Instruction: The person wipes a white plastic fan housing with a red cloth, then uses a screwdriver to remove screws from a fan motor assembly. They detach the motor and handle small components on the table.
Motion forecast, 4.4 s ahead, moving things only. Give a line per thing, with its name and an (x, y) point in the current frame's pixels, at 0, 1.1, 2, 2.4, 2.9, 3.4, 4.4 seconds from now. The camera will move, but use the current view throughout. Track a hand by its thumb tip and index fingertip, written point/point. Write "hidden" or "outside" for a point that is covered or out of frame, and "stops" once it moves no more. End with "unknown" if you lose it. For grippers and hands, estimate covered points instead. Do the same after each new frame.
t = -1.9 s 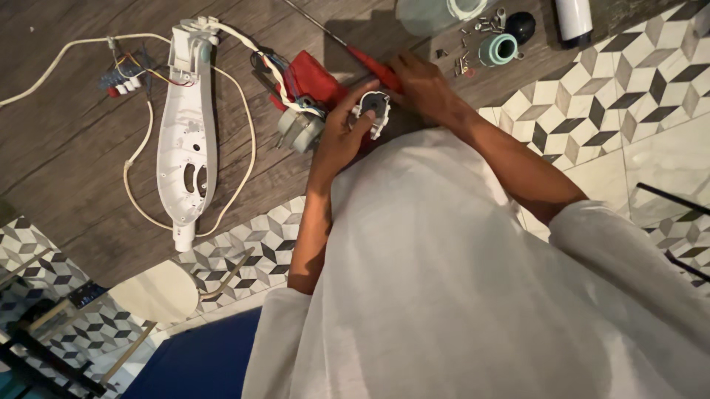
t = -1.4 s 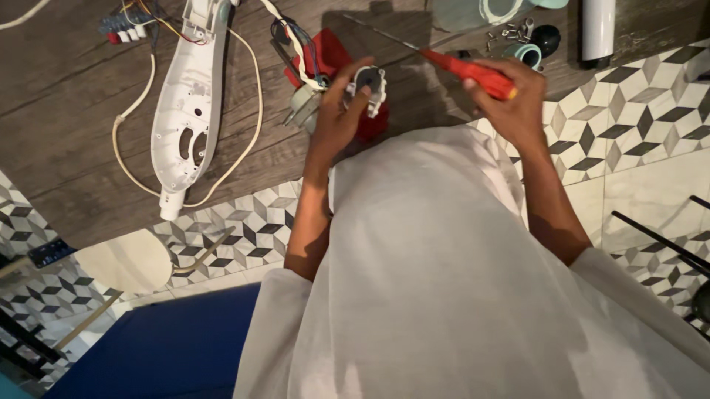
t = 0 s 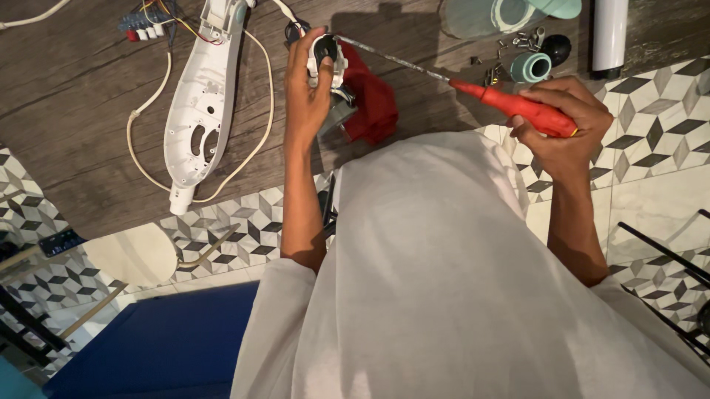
red-handled screwdriver: (473, 89) (480, 87) (475, 59) (475, 53) (476, 55) (479, 55) (482, 56)
right hand: (511, 114)/(527, 97) (533, 110)/(539, 90) (568, 50)/(565, 52) (582, 39)/(577, 31) (564, 52)/(583, 33) (568, 45)/(586, 30) (571, 54)/(586, 39)

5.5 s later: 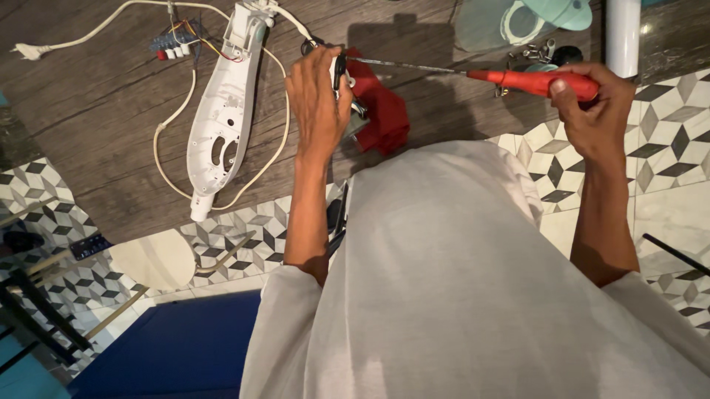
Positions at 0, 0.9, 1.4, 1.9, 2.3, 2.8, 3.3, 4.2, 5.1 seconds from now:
red-handled screwdriver: (486, 75) (432, 74) (417, 82) stops
white plastic gearbox with black cap: (339, 72) (364, 76) (372, 78) (421, 100) (422, 112) (424, 107) (418, 112) stops
left hand: (344, 79)/(335, 49) (346, 83)/(350, 52) (352, 84)/(357, 55) (403, 110)/(414, 71) (405, 128)/(416, 82) (412, 124)/(417, 77) (423, 130)/(414, 83) (425, 132)/(416, 83) (428, 135)/(423, 87)
right hand: (554, 80)/(559, 77) (464, 96)/(475, 78) (448, 111)/(452, 86) (417, 130)/(435, 59) (415, 138)/(438, 73) (415, 135)/(434, 66) (490, 88)/(491, 75) (494, 75)/(490, 63) (482, 97)/(482, 88)

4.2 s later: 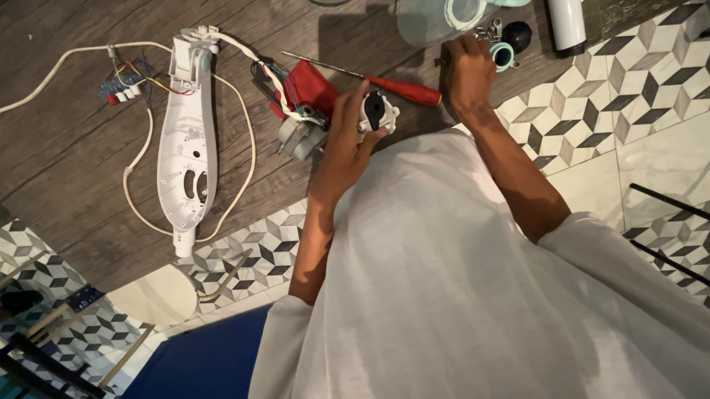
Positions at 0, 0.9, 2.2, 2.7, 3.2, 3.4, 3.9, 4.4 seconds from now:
red-handled screwdriver: (377, 81) (377, 81) (377, 81) (377, 81) (367, 79) (364, 80) (392, 107) (398, 107)
white plastic gearbox with black cap: (377, 113) (378, 113) (370, 109) (370, 109) (306, 98) (281, 98) (261, 90) (260, 92)
small metal screw: hidden (436, 76) (379, 121) hidden hidden hidden hidden hidden
left hand: (384, 130)/(366, 83) (389, 133)/(374, 86) (383, 132)/(361, 84) (387, 130)/(359, 83) (322, 106)/(284, 68) (298, 103)/(258, 71) (274, 103)/(243, 74) (276, 97)/(247, 71)
right hand: (453, 55)/(446, 44) (441, 83)/(439, 74) (382, 122)/(385, 117) (399, 97)/(396, 99) (400, 101)/(396, 75) (397, 99)/(396, 77) (443, 121)/(439, 93) (456, 119)/(452, 94)

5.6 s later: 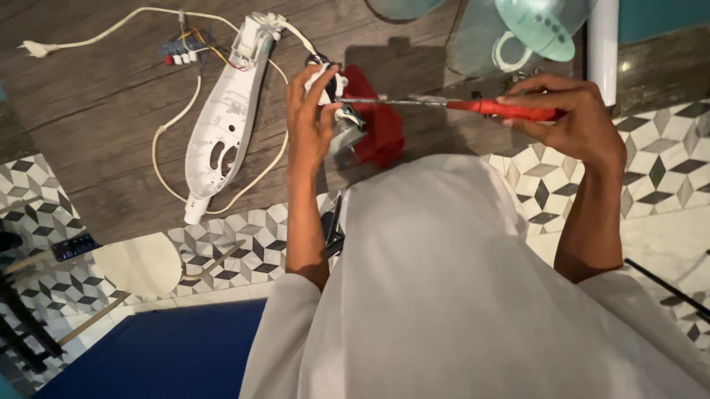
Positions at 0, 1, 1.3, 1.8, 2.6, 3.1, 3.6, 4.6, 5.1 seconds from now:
red-handled screwdriver: (461, 105) (455, 52) (452, 59) (441, 79) (440, 85) (440, 75) (446, 77) (421, 63) (402, 61)
white plastic gearbox with black cap: (330, 86) (316, 84) (313, 98) (304, 110) (310, 125) (281, 101) (284, 83) (341, 72) (357, 92)
left hand: (335, 103)/(332, 69) (328, 97)/(305, 65) (325, 109)/(304, 80) (315, 128)/(293, 97) (322, 138)/(300, 110) (298, 115)/(274, 84) (298, 100)/(275, 68) (321, 68)/(329, 51) (346, 86)/(342, 73)
right hand: (506, 127)/(505, 97) (523, 14)/(520, 6) (508, 30)/(512, 26) (490, 82)/(490, 61) (483, 90)/(482, 69) (481, 86)/(482, 68) (500, 76)/(500, 93) (432, 94)/(442, 80) (398, 101)/(403, 72)

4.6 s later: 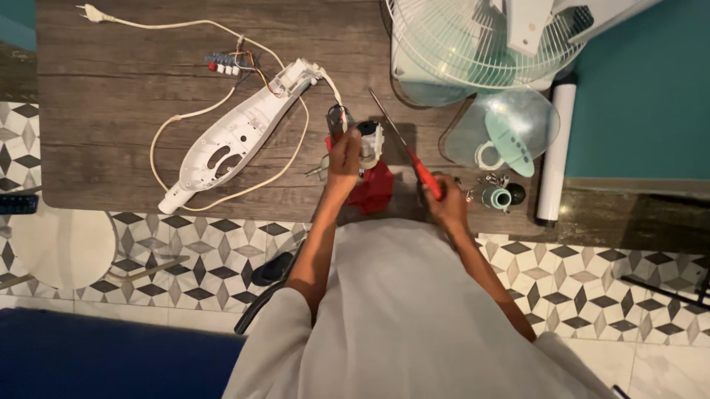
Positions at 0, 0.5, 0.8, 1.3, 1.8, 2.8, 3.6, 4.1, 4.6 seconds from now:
white plastic gearbox with black cap: (369, 142) (374, 161) (396, 171) (387, 172) (371, 202) (363, 200) (365, 185) (359, 162) (345, 153)
grey metal fan motor: (328, 167) (328, 167) (328, 167) (342, 165) (339, 161) (343, 169) (337, 161) (331, 149) (328, 143)
left hand: (358, 133)/(365, 124) (369, 153)/(367, 144) (384, 185)/(384, 162) (349, 188)/(332, 150) (347, 186)/(334, 149) (356, 178)/(338, 150) (346, 161)/(331, 140) (337, 143)/(326, 130) (334, 138)/(325, 129)
right hand: (424, 186)/(434, 179) (400, 181)/(411, 161) (391, 183)/(399, 161) (385, 183)/(398, 161) (373, 218)/(377, 188) (362, 212)/(376, 190) (363, 197)/(377, 179) (363, 170)/(372, 157) (348, 159)/(354, 142)

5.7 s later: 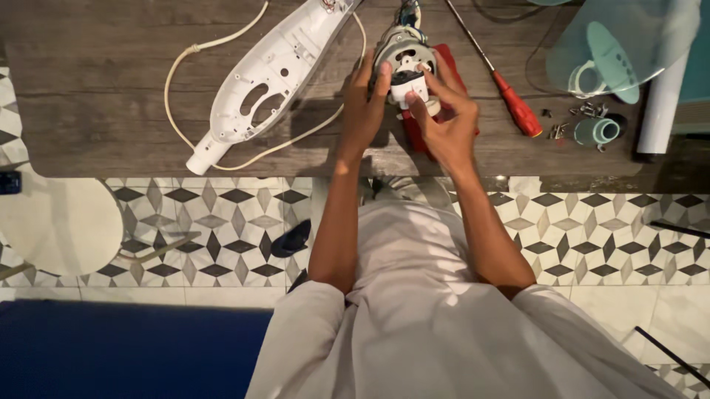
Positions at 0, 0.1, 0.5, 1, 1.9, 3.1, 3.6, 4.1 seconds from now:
white plastic gearbox with black cap: (409, 88) (410, 87) (419, 97) (413, 104) (410, 103) (406, 106) (410, 107) (414, 97)
grey metal fan motor: (404, 61) (406, 62) (410, 72) (406, 78) (403, 81) (399, 82) (402, 83) (401, 76)
left hand: (385, 71)/(380, 53) (389, 71)/(374, 50) (402, 92)/(383, 63) (395, 99)/(377, 69) (398, 97)/(374, 67) (394, 101)/(371, 74) (401, 103)/(377, 74) (406, 92)/(375, 70)
right hand: (409, 96)/(421, 68) (411, 98)/(423, 66) (410, 121)/(434, 86) (398, 130)/(428, 90) (395, 126)/(438, 81) (399, 131)/(424, 90) (392, 131)/(428, 92) (390, 124)/(436, 84)

